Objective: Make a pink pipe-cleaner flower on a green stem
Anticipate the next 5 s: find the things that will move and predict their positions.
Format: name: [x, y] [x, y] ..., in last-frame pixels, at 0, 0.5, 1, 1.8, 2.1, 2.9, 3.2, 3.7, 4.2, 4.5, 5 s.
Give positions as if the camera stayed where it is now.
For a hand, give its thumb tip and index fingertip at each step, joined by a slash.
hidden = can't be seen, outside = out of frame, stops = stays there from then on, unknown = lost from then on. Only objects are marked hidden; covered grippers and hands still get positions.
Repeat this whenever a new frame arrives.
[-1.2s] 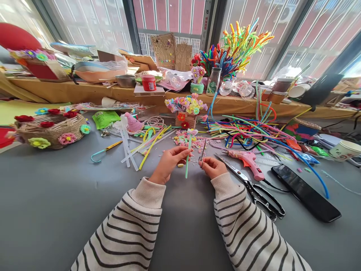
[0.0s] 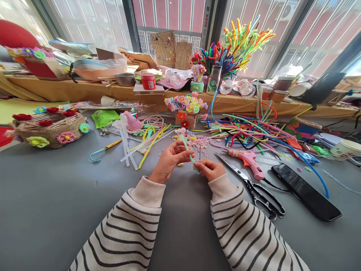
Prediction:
pink pipe-cleaner flower with green stem: [187, 149] [192, 147] [181, 140] [181, 140] [181, 140] [179, 140] [182, 140] [182, 140] [178, 139] [180, 140] [181, 140]
small silver scissors: [200, 158] [200, 159] [195, 171] [190, 177] [190, 176] [189, 174] [189, 175] [191, 175] stops
left hand: [192, 153]/[188, 145] [195, 156]/[192, 149] [184, 145]/[183, 141] [183, 145]/[183, 141] [184, 145]/[183, 142] [181, 144]/[181, 140] [183, 146]/[183, 143] stops
right hand: [194, 163]/[196, 170] [195, 161]/[193, 171] [191, 181]/[192, 187] [187, 189]/[190, 195] [187, 188]/[190, 195] [186, 187]/[192, 194] [184, 192]/[193, 194] [186, 187]/[199, 190] [188, 181]/[196, 190] [186, 188]/[193, 189] [186, 188]/[196, 190]

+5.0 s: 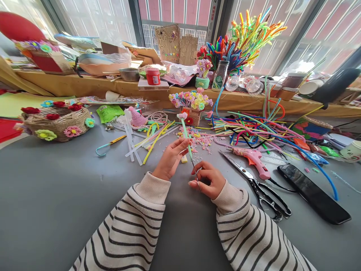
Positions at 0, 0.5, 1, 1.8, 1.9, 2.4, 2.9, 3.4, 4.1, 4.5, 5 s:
right hand: [190, 184]/[200, 187] [192, 181]/[202, 186] [191, 183]/[201, 187] [192, 178]/[201, 187] [193, 178]/[200, 186] [191, 181]/[202, 185] [191, 181]/[199, 187] [193, 177]/[201, 184] stops

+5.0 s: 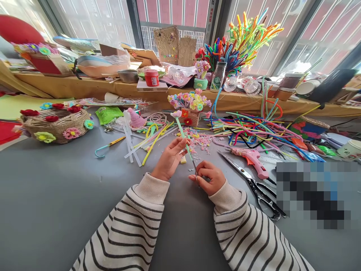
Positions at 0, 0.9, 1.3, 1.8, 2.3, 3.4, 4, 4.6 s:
pink pipe-cleaner flower with green stem: [183, 134] [190, 147] [190, 155] [194, 171] [192, 167] [191, 172] [189, 175] [190, 176]
small silver scissors: [195, 168] [220, 155] [222, 155] [222, 155] hidden [203, 162] stops
left hand: [184, 141]/[185, 142] [201, 153]/[202, 154] [204, 160]/[207, 156] [204, 161]/[207, 166] [201, 156]/[202, 163] [201, 157]/[201, 166] [200, 158]/[199, 168] [201, 160]/[199, 168]
right hand: [191, 176]/[200, 185] [210, 156]/[205, 156] [216, 154]/[214, 155] [214, 154]/[213, 156] unknown

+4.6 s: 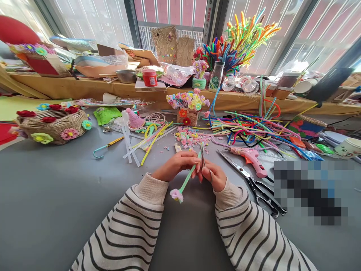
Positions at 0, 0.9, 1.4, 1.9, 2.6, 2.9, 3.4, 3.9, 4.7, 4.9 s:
right hand: [202, 169]/[201, 183] [200, 168]/[202, 183] [199, 162]/[203, 178] [196, 165]/[201, 180] [199, 165]/[202, 182] stops

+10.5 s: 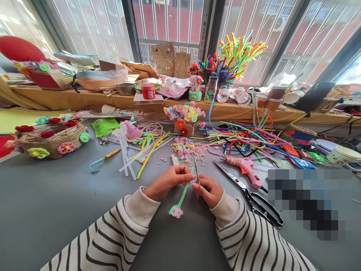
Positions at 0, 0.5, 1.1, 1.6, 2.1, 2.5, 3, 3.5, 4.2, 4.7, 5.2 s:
pink pipe-cleaner flower with green stem: [185, 191] [188, 192] [187, 195] [189, 198] [187, 196] [187, 195] [187, 196] [187, 194] [190, 194] [189, 195] [191, 199]

